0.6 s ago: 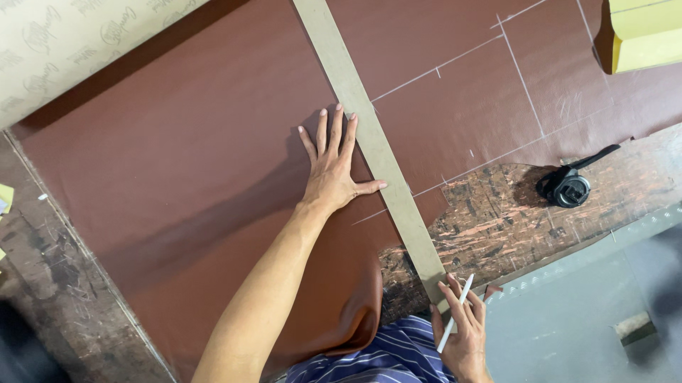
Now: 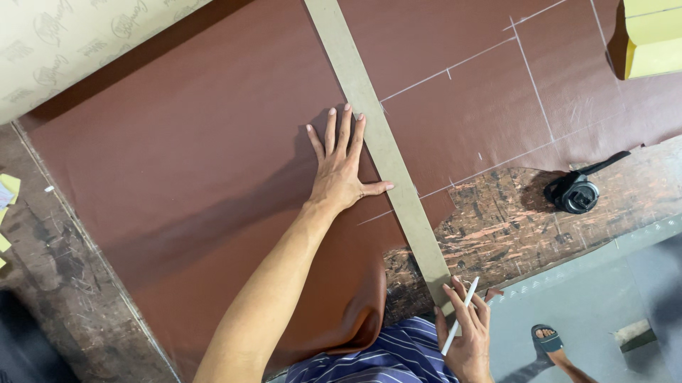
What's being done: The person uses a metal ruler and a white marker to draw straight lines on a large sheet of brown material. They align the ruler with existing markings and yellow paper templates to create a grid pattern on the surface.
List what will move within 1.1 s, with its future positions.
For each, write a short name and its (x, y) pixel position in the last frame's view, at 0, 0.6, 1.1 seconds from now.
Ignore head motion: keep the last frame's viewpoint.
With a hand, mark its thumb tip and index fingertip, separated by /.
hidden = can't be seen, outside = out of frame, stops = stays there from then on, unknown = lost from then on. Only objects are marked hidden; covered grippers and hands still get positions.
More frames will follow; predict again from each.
white marker pen: (460, 315) (450, 219) (408, 119)
right hand: (439, 313)/(448, 286) (443, 211)/(437, 191) (397, 120)/(390, 107)

